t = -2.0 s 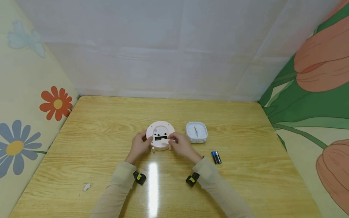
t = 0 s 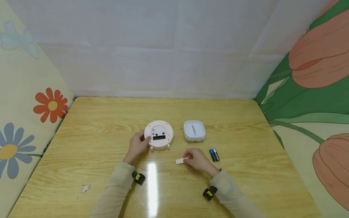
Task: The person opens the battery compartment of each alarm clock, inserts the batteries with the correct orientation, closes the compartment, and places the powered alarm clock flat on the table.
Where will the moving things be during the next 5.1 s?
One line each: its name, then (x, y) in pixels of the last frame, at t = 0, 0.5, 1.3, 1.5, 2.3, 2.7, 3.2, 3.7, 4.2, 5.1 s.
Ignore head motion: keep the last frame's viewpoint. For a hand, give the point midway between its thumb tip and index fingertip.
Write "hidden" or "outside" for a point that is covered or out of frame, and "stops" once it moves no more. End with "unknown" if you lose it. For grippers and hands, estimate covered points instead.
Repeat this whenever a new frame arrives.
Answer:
blue and black battery: (213, 155) (213, 155) (213, 155) (213, 155) (213, 155) (213, 155) (212, 152) (211, 152) (208, 153) (203, 144)
right hand: (185, 162) (186, 162) (186, 161) (187, 161) (202, 156) (211, 154) (214, 155) (213, 156) (211, 159) (204, 148)

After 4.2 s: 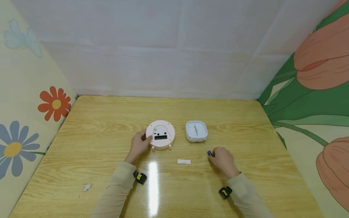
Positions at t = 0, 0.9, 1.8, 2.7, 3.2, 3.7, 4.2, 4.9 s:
blue and black battery: (210, 154) (205, 145) (194, 144) (183, 138) (177, 138) (171, 136) (168, 136) (166, 137)
right hand: (213, 160) (206, 149) (193, 147) (184, 142) (180, 141) (174, 138) (170, 137) (168, 137)

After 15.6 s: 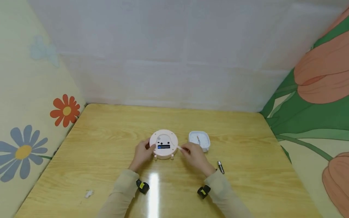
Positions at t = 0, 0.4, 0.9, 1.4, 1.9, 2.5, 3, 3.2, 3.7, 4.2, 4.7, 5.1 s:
pale pink battery cover: (179, 148) (175, 147) (168, 146) (161, 147) stops
right hand: (181, 151) (178, 150) (170, 149) (164, 150) stops

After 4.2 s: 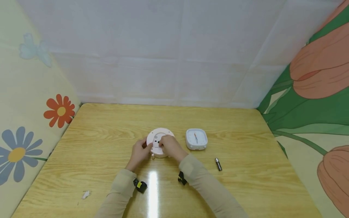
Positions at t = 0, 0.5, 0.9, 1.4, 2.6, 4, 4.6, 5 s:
right hand: (162, 148) (161, 147) (161, 147) (162, 147) (161, 148) (165, 144) (172, 138) (172, 139)

